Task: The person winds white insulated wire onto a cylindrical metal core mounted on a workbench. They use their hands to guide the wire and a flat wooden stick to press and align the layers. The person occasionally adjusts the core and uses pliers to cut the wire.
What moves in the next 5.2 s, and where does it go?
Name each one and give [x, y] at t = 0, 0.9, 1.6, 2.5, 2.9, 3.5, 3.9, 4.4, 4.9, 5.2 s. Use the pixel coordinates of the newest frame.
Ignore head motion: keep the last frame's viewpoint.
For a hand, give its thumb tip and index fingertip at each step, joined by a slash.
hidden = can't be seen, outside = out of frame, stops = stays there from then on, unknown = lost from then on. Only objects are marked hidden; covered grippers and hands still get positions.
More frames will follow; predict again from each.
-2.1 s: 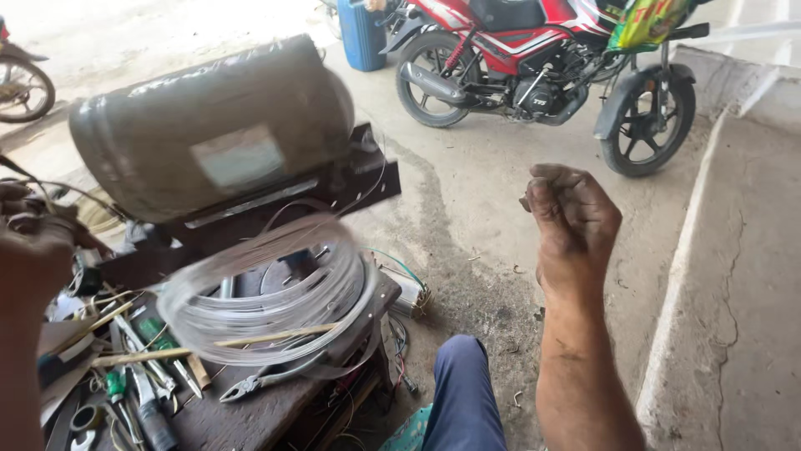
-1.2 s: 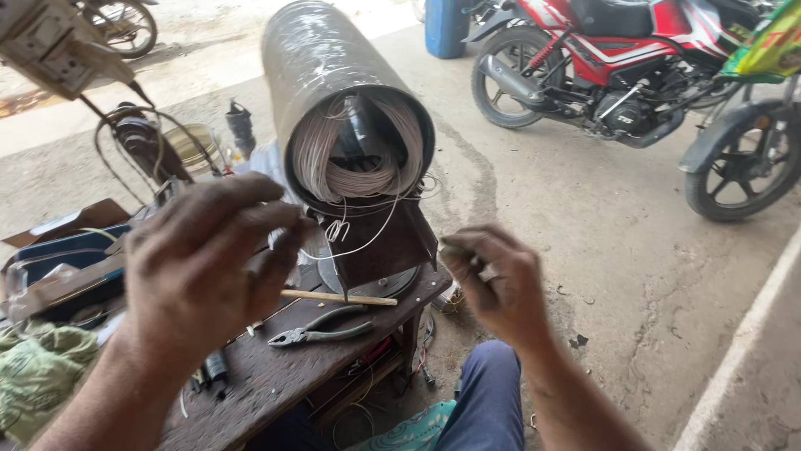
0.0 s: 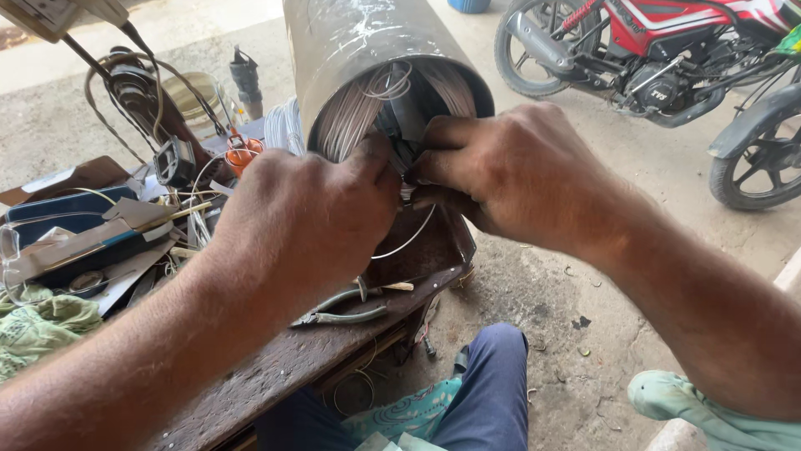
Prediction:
cylindrical metal motor core with white windings: [382, 69] [393, 93] [384, 101] [385, 80] [387, 98] [413, 110] [381, 54] stops
rusty brown swivel stand: [423, 244] [423, 244] [423, 244] [423, 244] [388, 242] [420, 236] [468, 194] stops
dark-handled pliers: [338, 311] [338, 311] [338, 311] [338, 311] [338, 311] [338, 311] [338, 311] [295, 318] [445, 313] [552, 279]
left hand: [363, 208]/[363, 185] [369, 198]/[370, 177] [366, 208]/[368, 180] [377, 217]/[297, 132] [390, 179]/[277, 82] [388, 204]/[269, 109] [294, 257]/[274, 243] [413, 241]/[412, 216] [445, 250]/[441, 225] [472, 246]/[463, 221]
right hand: [435, 198]/[430, 178] [415, 188]/[411, 166] [425, 174]/[431, 170] [406, 222]/[414, 174] [401, 220]/[406, 189] [445, 238]/[464, 212] [372, 334]/[374, 312] [355, 316]/[348, 279] [462, 309]/[452, 307] [529, 274]/[524, 275]

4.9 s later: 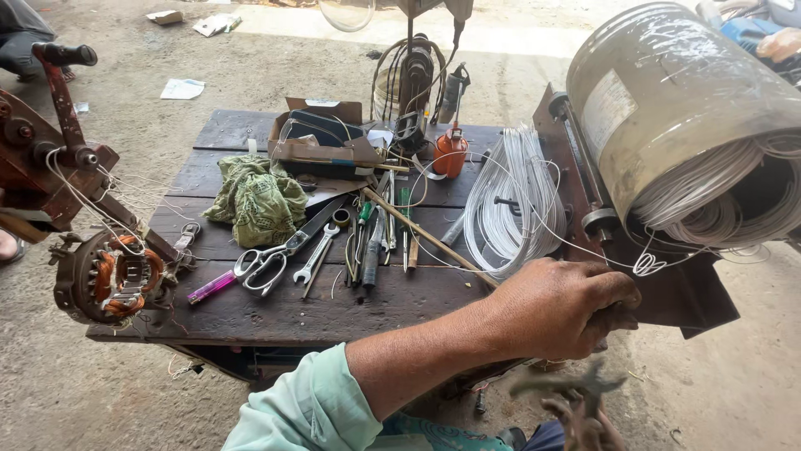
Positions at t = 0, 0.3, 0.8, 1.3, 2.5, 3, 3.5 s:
cylindrical metal motor core with white windings: [688, 125] [688, 125] [688, 125] [688, 125] [665, 108] [667, 104] [666, 100]
rusty brown swivel stand: [670, 286] [670, 286] [670, 286] [670, 286] [686, 312] [671, 307] [672, 305]
dark-handled pliers: [569, 382] [726, 426] outside outside hidden outside outside
left hand: [625, 324]/[632, 301] [658, 338]/[660, 310] [657, 344]/[660, 312] [669, 305]/[700, 252] [784, 192]/outside [706, 210]/outside [693, 229]/outside
right hand: [577, 391]/[564, 383] [682, 404]/[671, 403] outside outside unknown

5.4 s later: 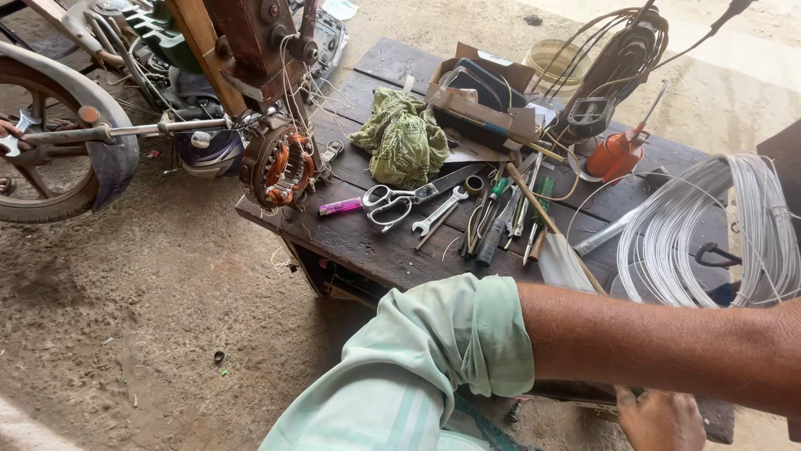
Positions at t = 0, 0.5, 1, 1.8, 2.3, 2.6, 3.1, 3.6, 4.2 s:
rusty brown swivel stand: [778, 163] hidden hidden outside outside outside outside outside outside
dark-handled pliers: hidden [649, 391] outside outside outside outside outside outside outside
right hand: [609, 373]/[640, 354] [626, 380]/[653, 368] outside outside outside outside outside outside outside

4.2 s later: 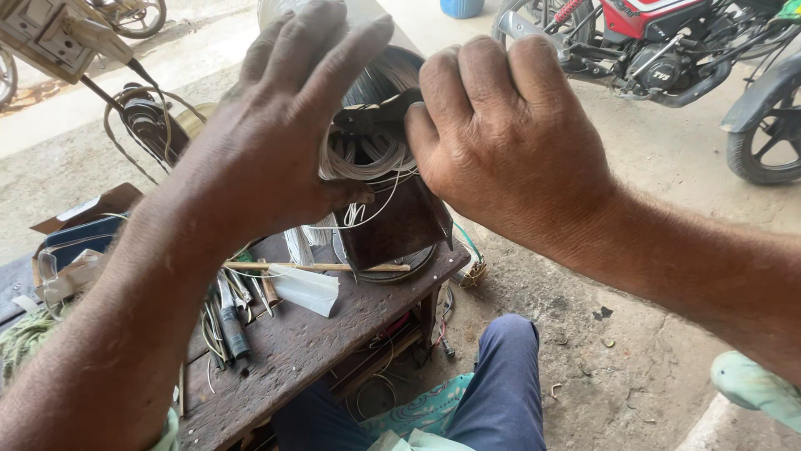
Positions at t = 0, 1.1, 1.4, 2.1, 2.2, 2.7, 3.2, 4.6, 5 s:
cylindrical metal motor core with white windings: [357, 81] [354, 89] [364, 96] [405, 98] [408, 89] stops
dark-handled pliers: [386, 113] [429, 147] [421, 117] [481, 345] [457, 334] [381, 345] [349, 316] [319, 300] [315, 297]
translucent white insulation sheet: hidden [341, 139] [332, 130] [353, 390] [366, 303] [320, 296] [304, 282] [296, 277] [296, 277]
left hand: [346, 193]/[379, 27] [367, 183]/[362, 42] [329, 130]/[357, 43] [253, 191]/[242, 108] [205, 236]/[203, 195] [342, 345]/[324, 311] [337, 325]/[314, 294] [287, 336]/[280, 328] [240, 356]/[221, 357]
right hand: [453, 96]/[479, 103] [478, 120]/[517, 133] [479, 103]/[507, 105] [510, 366]/[520, 348] [472, 361]/[484, 350] [396, 371]/[402, 367] [377, 335]/[394, 318] [355, 322]/[355, 294] [395, 341]/[396, 316]

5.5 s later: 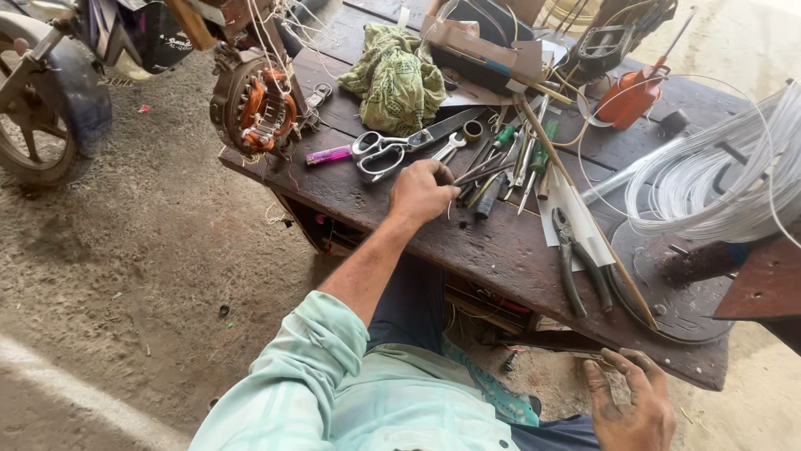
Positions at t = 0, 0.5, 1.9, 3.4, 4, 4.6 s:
rusty brown swivel stand: [766, 276] [766, 276] outside outside outside outside
thin flat dark stick: [482, 173] [519, 155] outside outside outside outside
thin black rod: [482, 165] [529, 148] [470, 183] stops
left hand: [456, 191]/[449, 181] [477, 179]/[477, 175] outside outside outside outside
right hand: [592, 365]/[609, 354] [621, 377]/[640, 366] outside outside outside outside

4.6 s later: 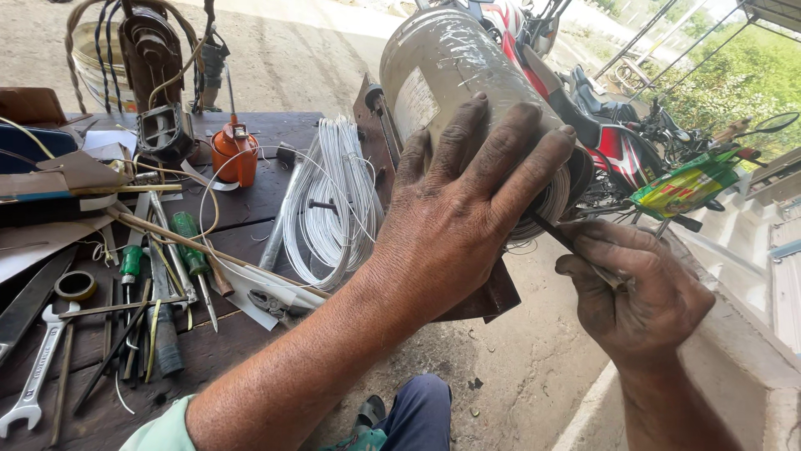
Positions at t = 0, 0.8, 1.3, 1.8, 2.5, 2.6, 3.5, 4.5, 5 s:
cylindrical metal motor core with white windings: [473, 100] [474, 96] [475, 99] [472, 97] [475, 103] [475, 101] [491, 102] [487, 128] [521, 177]
thin flat dark stick: [566, 242] [541, 234] [532, 231] hidden hidden hidden [508, 211] hidden hidden
left hand: [517, 213]/[562, 136] [517, 219]/[564, 133] [513, 225]/[562, 139] [514, 231]/[565, 146] [510, 222]/[560, 141] [506, 219]/[558, 144] [493, 235]/[548, 142] [494, 235]/[544, 142] [447, 213]/[505, 142]
right hand: [561, 255]/[592, 247] [538, 260]/[563, 256] [535, 266]/[551, 253] [552, 283]/[550, 254] [524, 266]/[535, 250] [519, 266]/[534, 251] [525, 258]/[522, 243] [513, 217]/[599, 151] [501, 220]/[622, 162]

